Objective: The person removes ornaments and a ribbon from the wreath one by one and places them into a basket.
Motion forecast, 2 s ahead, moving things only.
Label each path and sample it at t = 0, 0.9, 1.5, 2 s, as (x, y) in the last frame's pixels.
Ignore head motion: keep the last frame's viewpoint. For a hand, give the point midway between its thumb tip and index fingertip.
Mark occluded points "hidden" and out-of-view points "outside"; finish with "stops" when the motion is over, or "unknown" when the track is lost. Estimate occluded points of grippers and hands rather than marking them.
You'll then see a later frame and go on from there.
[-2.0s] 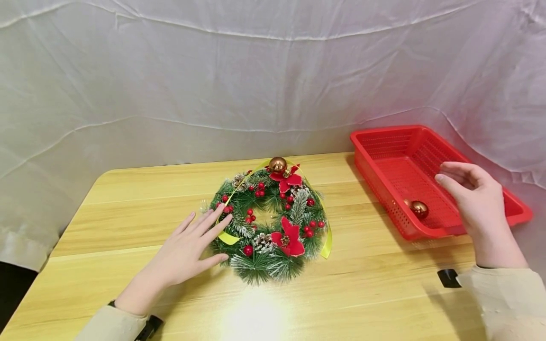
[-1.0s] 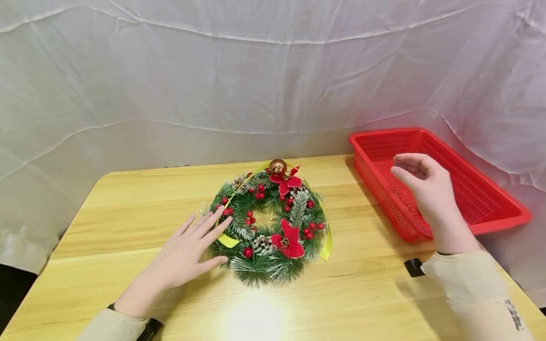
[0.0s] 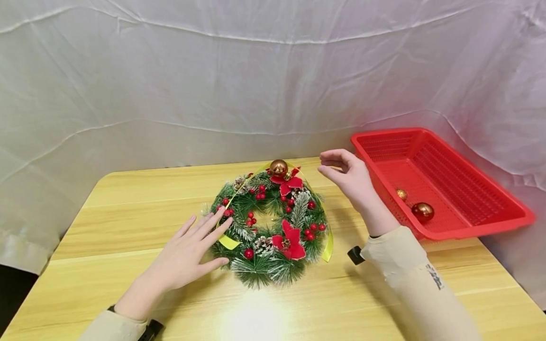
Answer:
right hand: (322, 162) (291, 169) (283, 167) unknown

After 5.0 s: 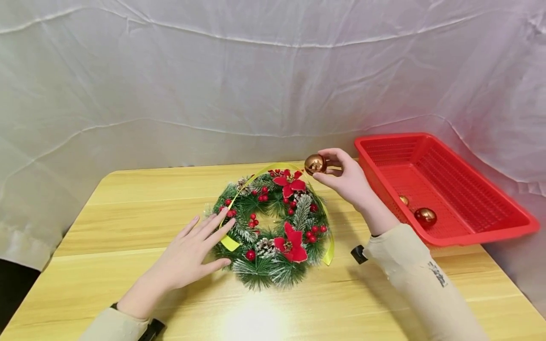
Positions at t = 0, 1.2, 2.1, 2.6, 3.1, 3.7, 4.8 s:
shiny bronze ball ornament: (315, 165) (381, 164) (422, 176) (433, 186) (438, 192) (443, 206) (443, 206)
right hand: (318, 164) (380, 165) (420, 175) (429, 183) (435, 189) (436, 189) (345, 165)

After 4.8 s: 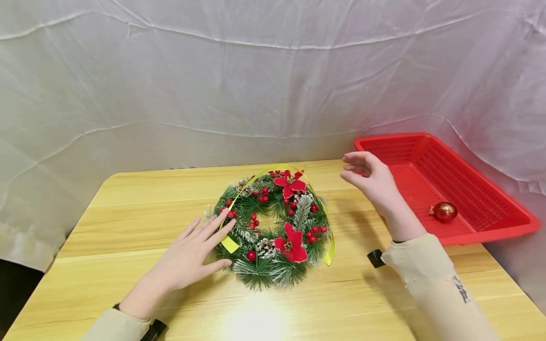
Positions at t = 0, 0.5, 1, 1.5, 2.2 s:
right hand: (344, 165) (311, 170) (304, 174) (303, 175) unknown

